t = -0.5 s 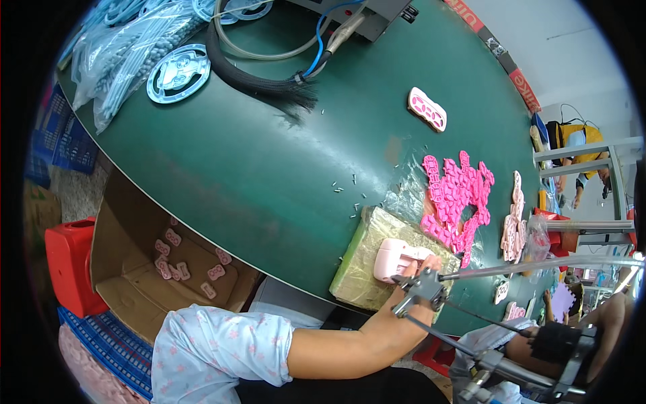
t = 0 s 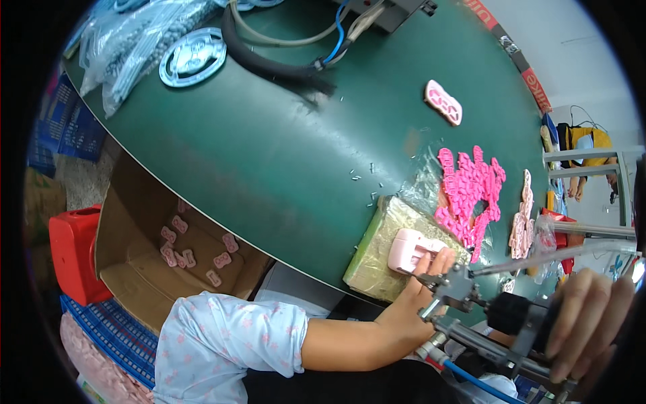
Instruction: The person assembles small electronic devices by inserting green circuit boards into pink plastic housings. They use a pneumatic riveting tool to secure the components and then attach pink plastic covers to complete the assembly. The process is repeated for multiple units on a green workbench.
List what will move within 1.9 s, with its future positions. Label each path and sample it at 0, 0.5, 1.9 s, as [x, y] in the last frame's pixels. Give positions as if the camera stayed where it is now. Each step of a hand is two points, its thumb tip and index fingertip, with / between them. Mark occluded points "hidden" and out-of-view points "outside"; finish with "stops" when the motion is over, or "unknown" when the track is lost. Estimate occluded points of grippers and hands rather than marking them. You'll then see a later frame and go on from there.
pale pink plastic housing: [415, 254] [445, 257] [315, 296]
pneumatic riveting tool with blue hose: [510, 321] [586, 243] [586, 210]
left hand: [440, 313]/[453, 275] [415, 288]/[435, 251] [302, 273]/[365, 129]

